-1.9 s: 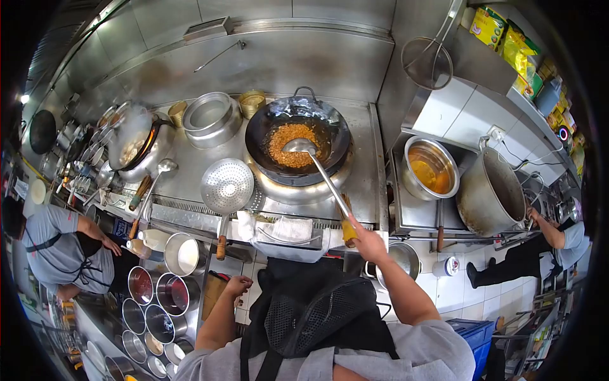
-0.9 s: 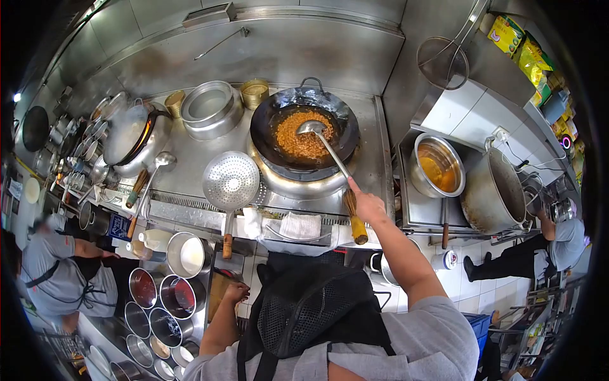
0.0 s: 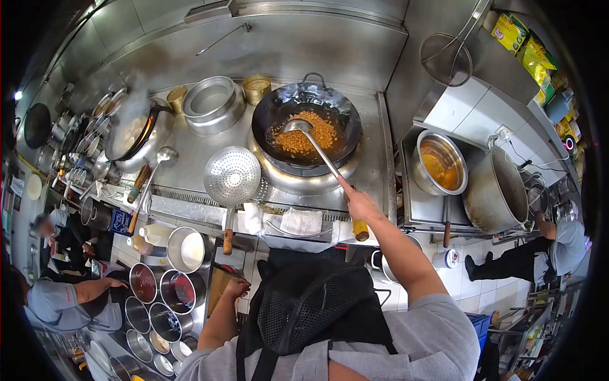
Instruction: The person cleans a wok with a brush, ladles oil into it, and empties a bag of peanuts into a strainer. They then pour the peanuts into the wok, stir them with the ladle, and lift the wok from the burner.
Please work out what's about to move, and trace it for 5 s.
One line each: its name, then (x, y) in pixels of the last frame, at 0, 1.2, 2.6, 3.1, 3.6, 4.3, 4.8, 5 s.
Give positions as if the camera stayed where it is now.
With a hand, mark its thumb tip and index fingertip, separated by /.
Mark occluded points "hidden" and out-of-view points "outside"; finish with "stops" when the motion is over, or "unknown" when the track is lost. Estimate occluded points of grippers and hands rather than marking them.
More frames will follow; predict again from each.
long steel ladle with wooden grip: (321, 152) (315, 146) (341, 175) (338, 173) (332, 155) (327, 134) (348, 151) (384, 175)
right hand: (354, 201)/(342, 175) (345, 190)/(332, 164) (378, 234)/(372, 201) (373, 227)/(362, 197) (362, 203)/(350, 175) (345, 183)/(342, 156) (359, 211)/(365, 184) (375, 242)/(387, 218)

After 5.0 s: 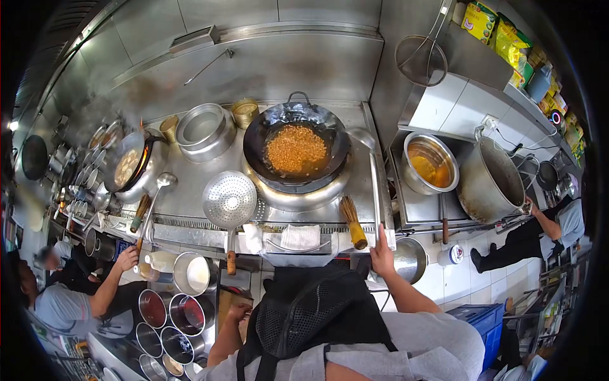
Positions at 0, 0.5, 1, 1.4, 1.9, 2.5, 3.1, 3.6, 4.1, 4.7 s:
long steel ladle with wooden grip: (375, 183) (371, 223) (374, 229) stops
left hand: (250, 304)/(252, 305) (268, 285)/(266, 287) (273, 303)/(272, 303) (262, 317)/(263, 314) (251, 362)/(252, 360) (247, 353)/(250, 350) (250, 347)/(252, 345) (250, 350)/(253, 346) (252, 354)/(252, 350) (250, 358)/(250, 354)
right hand: (372, 248)/(381, 223) (380, 275)/(384, 253) (404, 292)/(400, 286) (393, 308)/(387, 302) (379, 344)/(373, 342) (372, 343)/(364, 341) (382, 347)/(375, 345) stops

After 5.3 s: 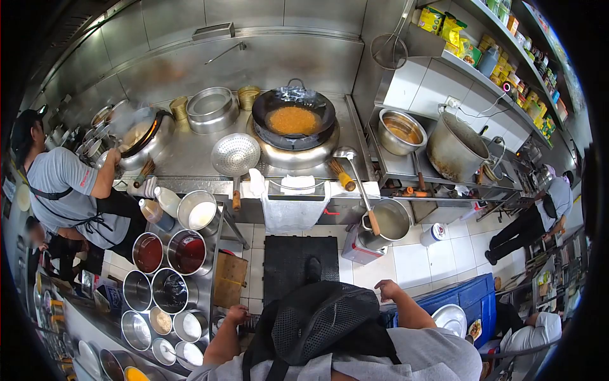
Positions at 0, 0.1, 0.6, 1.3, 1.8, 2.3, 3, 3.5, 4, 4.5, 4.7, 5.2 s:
long steel ladle with wooden grip: (361, 184) (361, 184) (361, 184) (361, 184) (361, 184) (361, 184) (358, 179) (357, 128) (321, 116) (305, 121) (307, 127) (323, 136)
left hand: (250, 313)/(247, 313) (249, 312)/(248, 313) (248, 311)/(251, 307) (249, 310)/(251, 307) (249, 309)/(250, 309) (250, 318)/(246, 316) (250, 283)/(251, 287) (269, 264)/(268, 267) (262, 267)/(262, 267) (258, 267)/(260, 268) (260, 255)/(261, 254) (263, 252)/(263, 252)
right hand: (381, 292)/(376, 287) (382, 296)/(376, 288) (384, 295)/(375, 286) (383, 301)/(375, 290) (380, 297)/(373, 289) (376, 285)/(376, 280) (367, 222)/(370, 216) (365, 171)/(365, 160) (329, 135)/(332, 122) (325, 143)/(324, 129) (330, 148)/(327, 133) (354, 156)/(346, 138)

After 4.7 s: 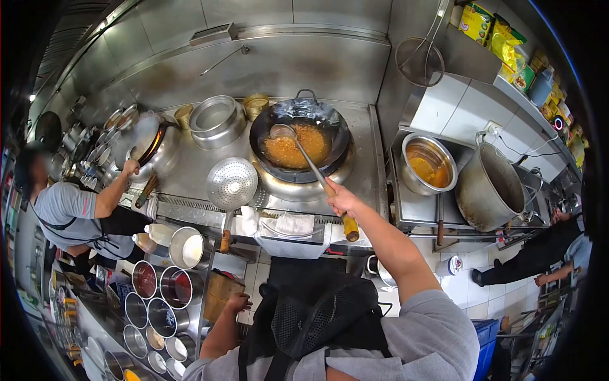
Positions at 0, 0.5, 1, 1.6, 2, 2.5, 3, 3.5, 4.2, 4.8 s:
long steel ladle with wooden grip: (309, 160) (323, 176) (324, 165) (321, 146) (317, 153) (319, 165) (323, 175) (330, 166) (319, 146) (315, 158)
left hand: (247, 296)/(250, 294) (251, 293)/(253, 291) (247, 297)/(250, 297) (245, 298)/(248, 297) (243, 299)/(245, 298) (244, 294)/(246, 293) (245, 296)/(248, 294) (244, 300)/(247, 298) (236, 306)/(239, 302) (234, 306)/(237, 304)
right hand: (327, 200)/(327, 176) (352, 219)/(348, 191) (355, 204)/(344, 179) (344, 186)/(336, 161) (341, 193)/(334, 167) (347, 207)/(339, 181) (356, 223)/(348, 195) (363, 211)/(352, 183) (342, 188)/(335, 163) (343, 203)/(334, 176)

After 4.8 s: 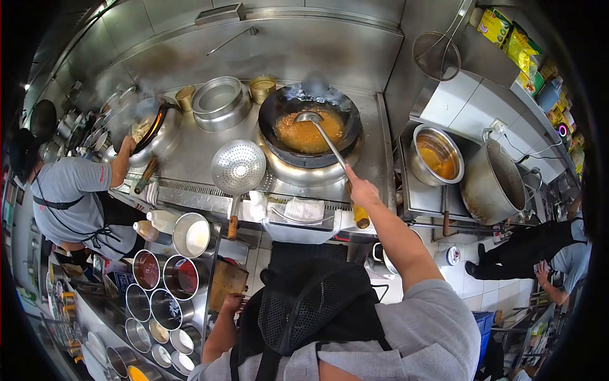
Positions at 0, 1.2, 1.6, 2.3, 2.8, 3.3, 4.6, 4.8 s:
long steel ladle with wooden grip: (330, 143) (338, 159) (325, 146) (321, 128) (323, 134) (330, 148) (351, 160) (349, 153)
left hand: (241, 295)/(244, 292) (242, 293)/(244, 288) (240, 293)/(242, 289) (239, 288)/(241, 284) (241, 295)/(245, 292) (245, 286)/(248, 283) stops
right hand: (358, 190)/(349, 162) (376, 205)/(362, 180) (353, 193)/(346, 166) (344, 172)/(338, 145) (346, 182)/(340, 155) (352, 196)/(349, 168) (378, 205)/(373, 178) (376, 199)/(370, 173)

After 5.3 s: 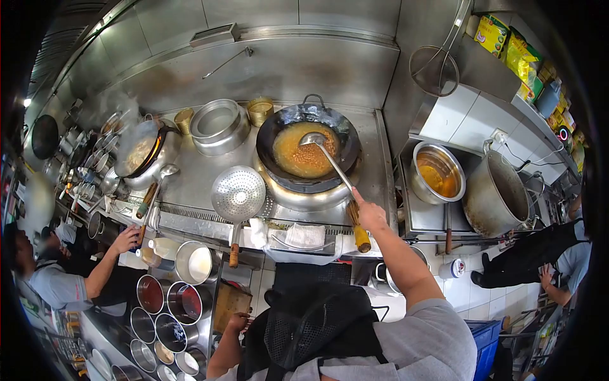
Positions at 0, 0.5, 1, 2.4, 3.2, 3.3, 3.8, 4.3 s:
long steel ladle with wooden grip: (336, 166) (332, 159) (339, 190) (329, 161) (380, 185) (386, 201) (376, 224) (376, 225)
left hand: (246, 316)/(249, 312) (248, 309)/(249, 308) (252, 311)/(253, 311) (244, 316)/(246, 314) (247, 319)/(248, 317) (248, 314)/(249, 313) (254, 308)/(254, 306) (252, 327)/(252, 325)
right hand: (364, 211)/(357, 186) (347, 208)/(350, 183) (374, 249)/(373, 219) (352, 204)/(347, 180) (378, 249)/(391, 228) (378, 259)/(391, 240) (375, 272)/(380, 256) (350, 271)/(349, 259)

